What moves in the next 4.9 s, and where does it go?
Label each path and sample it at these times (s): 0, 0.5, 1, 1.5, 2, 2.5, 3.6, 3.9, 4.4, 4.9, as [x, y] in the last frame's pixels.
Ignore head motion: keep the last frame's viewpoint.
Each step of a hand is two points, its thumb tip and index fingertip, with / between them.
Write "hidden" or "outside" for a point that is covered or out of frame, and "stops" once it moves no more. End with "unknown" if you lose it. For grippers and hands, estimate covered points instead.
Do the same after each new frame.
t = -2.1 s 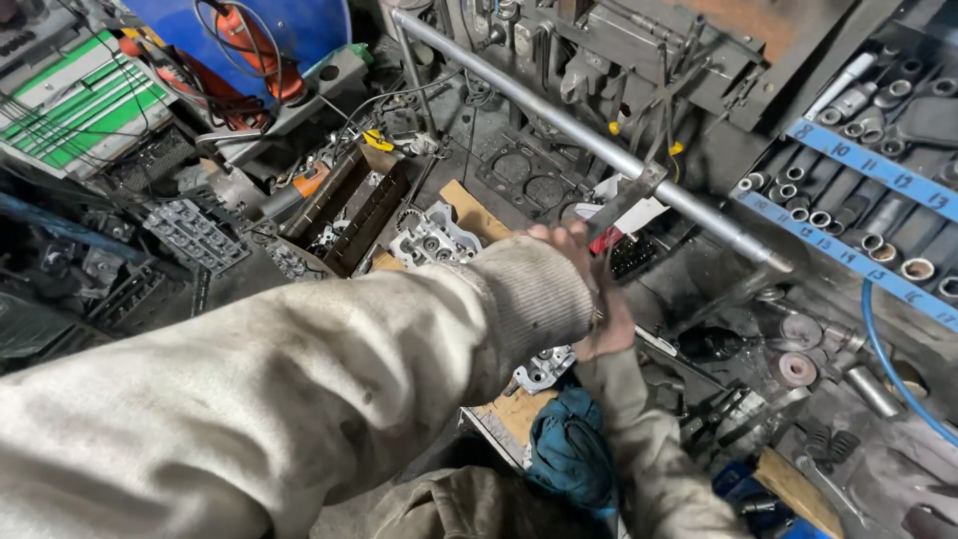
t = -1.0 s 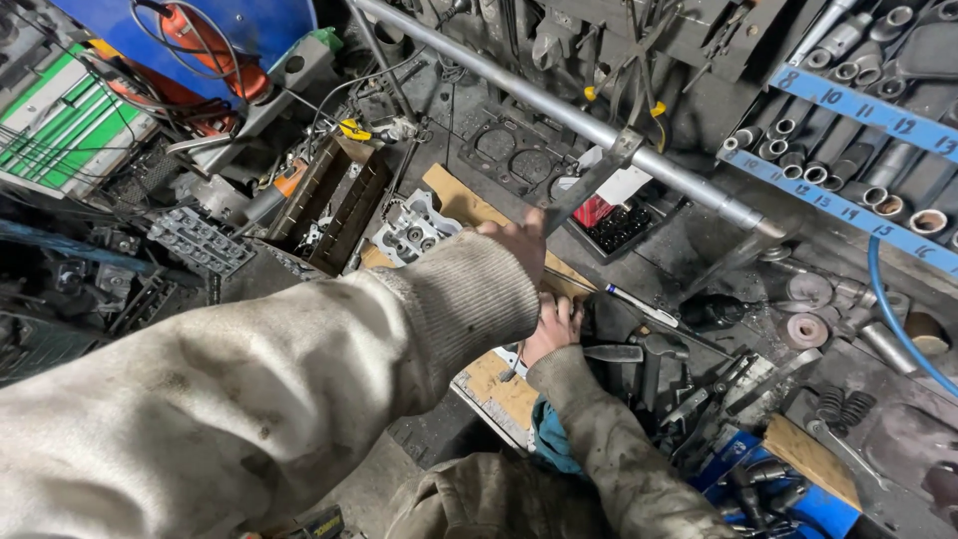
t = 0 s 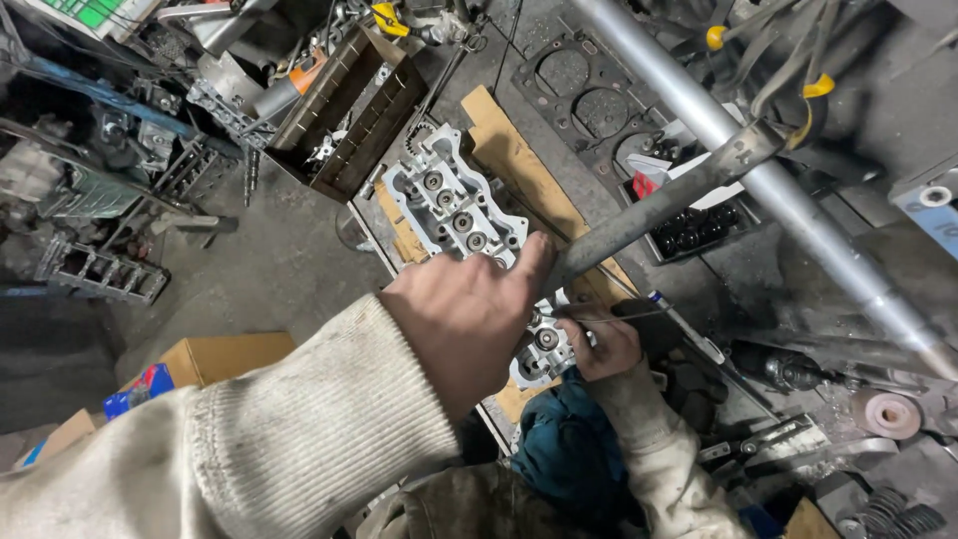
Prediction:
dark steel valve spring compressor lever: [617, 235] [617, 233] [617, 238] [625, 235] [630, 233] [635, 226] [628, 246] stops
thin bent metal pick tool: [606, 317] [569, 344] [537, 366] [541, 369] [589, 346] [643, 321] [600, 314] [596, 312] hidden hidden
left hand: [501, 288]/[542, 232] [516, 303]/[546, 237] [515, 307]/[544, 236] [500, 311]/[537, 244] [506, 300]/[548, 233] [503, 292]/[544, 235] [516, 302]/[554, 252] [507, 304]/[554, 250] [509, 312]/[553, 254] [506, 319]/[557, 254]
right hand: [567, 317]/[562, 311] [548, 335]/[551, 307] [531, 331]/[538, 311] [529, 335]/[539, 318] [590, 316]/[582, 300] [602, 314]/[592, 309] [561, 324]/[559, 309] [557, 322]/[557, 312] stops

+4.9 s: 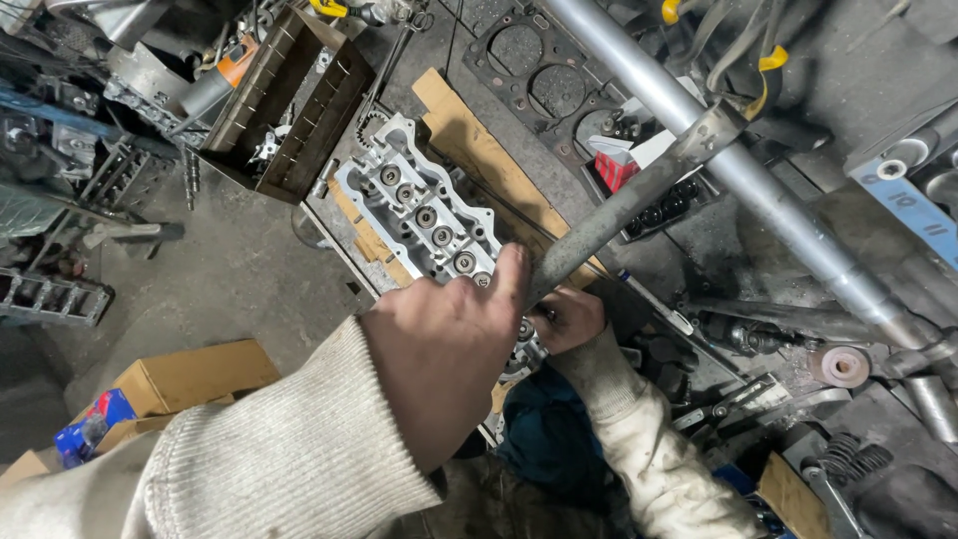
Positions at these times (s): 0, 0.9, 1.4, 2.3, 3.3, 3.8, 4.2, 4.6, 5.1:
dark steel valve spring compressor lever: [596, 231] [595, 231] [594, 232] [596, 229] [599, 230] [600, 222] [601, 230] [601, 252] [605, 239]
left hand: [468, 321]/[517, 247] [468, 313]/[519, 245] [464, 306]/[512, 250] [489, 320]/[509, 243] [488, 323]/[515, 243] [488, 313]/[520, 231] [497, 306]/[519, 254] [511, 301]/[532, 270] [496, 289]/[517, 259]
right hand: [526, 307]/[530, 298] [528, 313]/[537, 309] [524, 312]/[529, 302] [529, 309]/[528, 300] [528, 310]/[538, 312] [530, 315]/[529, 308] [511, 310]/[511, 302] [459, 317]/[466, 316] [507, 318]/[523, 307]

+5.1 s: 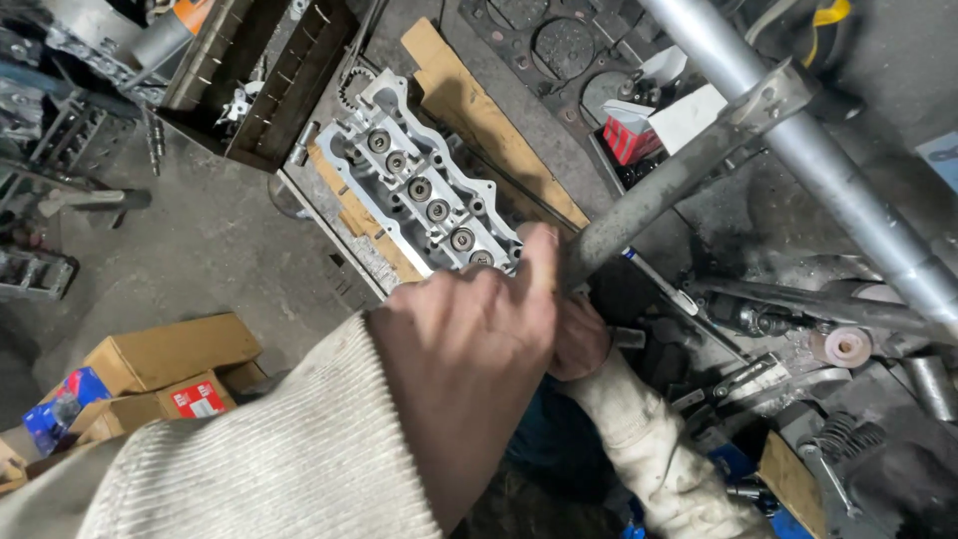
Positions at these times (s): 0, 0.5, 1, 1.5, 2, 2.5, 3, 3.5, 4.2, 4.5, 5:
dark steel valve spring compressor lever: [629, 214] [634, 205] [646, 201] [635, 198] [639, 184] [622, 194] [622, 194] [677, 200] [611, 171] [607, 168] [606, 162]
thin bent metal pick tool: hidden hidden hidden hidden hidden hidden hidden hidden [591, 258] [585, 254] [572, 252]
left hand: [497, 273]/[523, 237] [497, 273]/[521, 232] [512, 281]/[536, 236] [511, 267]/[524, 224] [565, 272]/[515, 217] [506, 275]/[514, 228] [545, 291]/[504, 230] [525, 278]/[537, 233] [478, 314]/[472, 204] [477, 318]/[487, 179] [500, 330]/[488, 153]
right hand: [503, 296]/[520, 284] [486, 347]/[500, 335] [438, 262]/[459, 239] [447, 281]/[452, 280] [505, 281]/[504, 278] [544, 297]/[541, 292] [535, 318]/[531, 309] [551, 317]/[548, 303] [536, 279]/[531, 272] stops

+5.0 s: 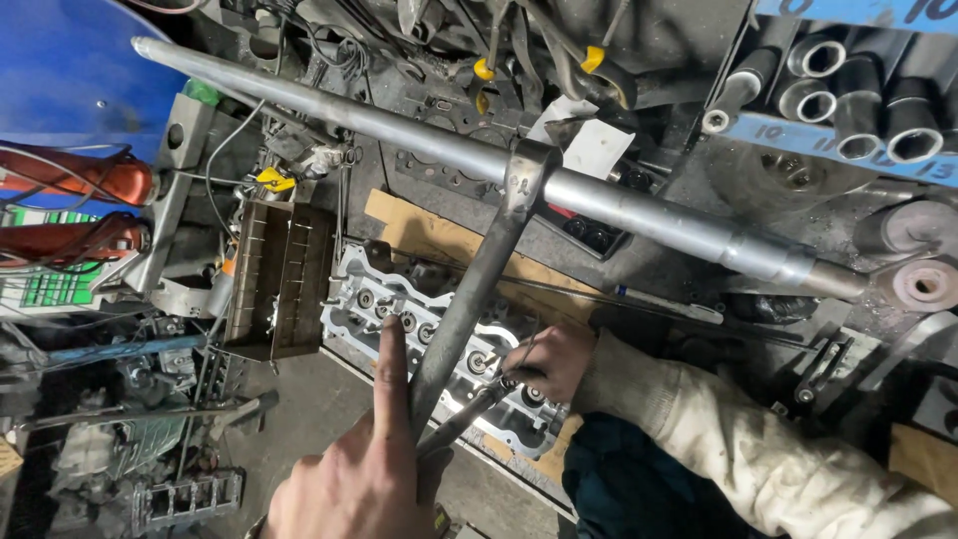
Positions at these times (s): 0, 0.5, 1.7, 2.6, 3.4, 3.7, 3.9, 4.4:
dark steel valve spring compressor lever: [469, 299] [466, 309] [494, 315] [490, 322] [471, 314] stops
thin bent metal pick tool: [531, 344] [525, 325] [556, 331] [579, 365] [544, 357] [554, 357] stops
left hand: [438, 460]/[376, 341] [437, 436]/[377, 337] [418, 446]/[417, 344] [431, 437]/[434, 336] [409, 455]/[417, 333] [407, 455]/[415, 334] [394, 459]/[413, 338] [404, 451]/[409, 341]
right hand: [511, 380]/[508, 375] [502, 370]/[505, 363] [527, 377]/[523, 365] [537, 381]/[514, 366] [521, 385]/[518, 376] stops

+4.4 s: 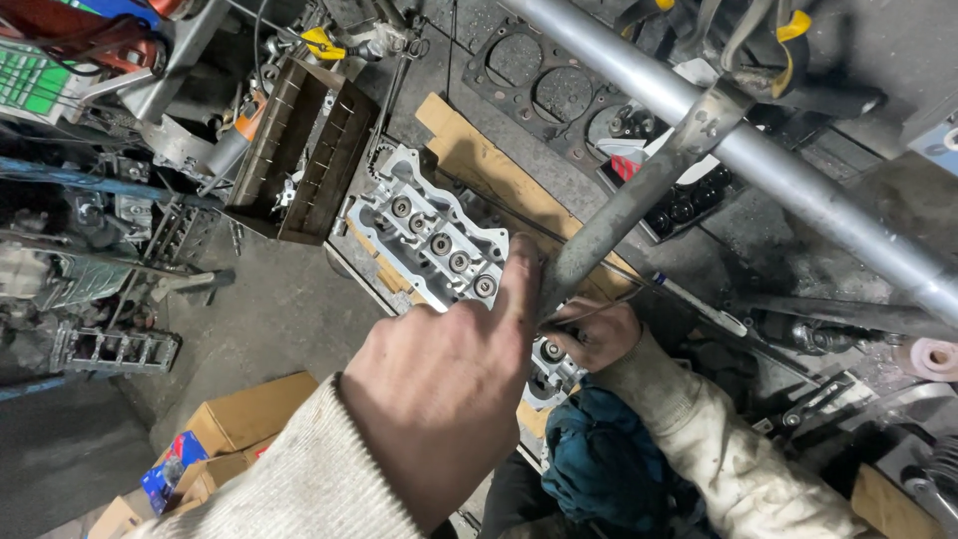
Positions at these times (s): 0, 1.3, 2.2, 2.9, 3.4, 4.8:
left hand: [485, 360]/[513, 245] [491, 378]/[518, 254] [489, 364]/[506, 252] [478, 365]/[509, 244] [483, 360]/[509, 250] [496, 373]/[520, 250]

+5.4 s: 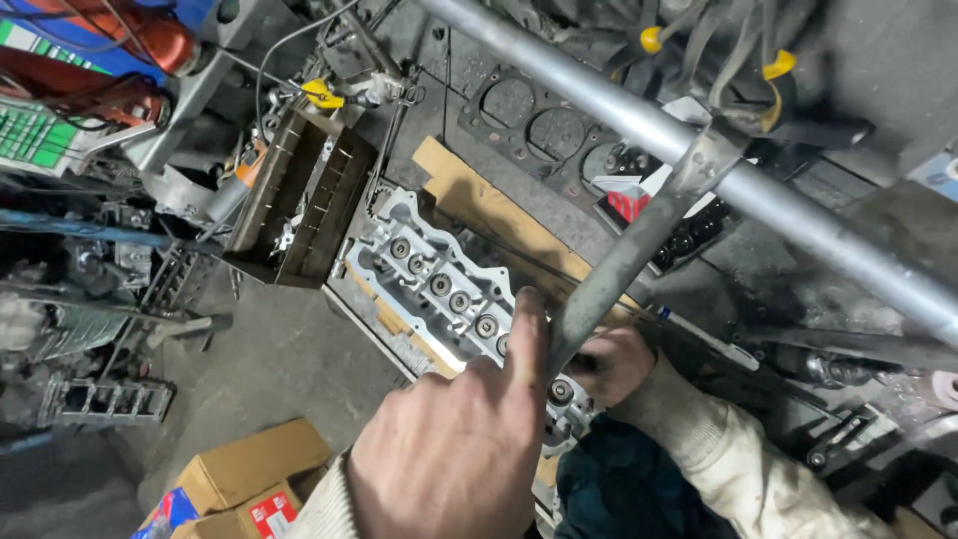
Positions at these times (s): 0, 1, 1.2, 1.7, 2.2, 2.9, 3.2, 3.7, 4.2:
dark steel valve spring compressor lever: [608, 281] [618, 274] [606, 284] [618, 267] [613, 268] [593, 276] [598, 270] [604, 279] [572, 304]
thin bent metal pick tool: hidden hidden [634, 338] [613, 336] [592, 349] [582, 350] [567, 349] [574, 346] [563, 348]
left hand: [508, 400]/[524, 278] [501, 417]/[526, 291] [499, 414]/[519, 299] [502, 399]/[522, 290] [511, 403]/[523, 286] [489, 400]/[517, 284] [479, 398]/[509, 289] [502, 391]/[515, 290] [504, 436]/[468, 342]
right hand: [567, 370]/[556, 346] [565, 376]/[554, 351] [580, 362]/[572, 346] [584, 356]/[594, 346] [573, 364]/[576, 349] [560, 358]/[561, 358] [557, 366]/[562, 363] [549, 366]/[553, 365] [548, 360]/[566, 356]

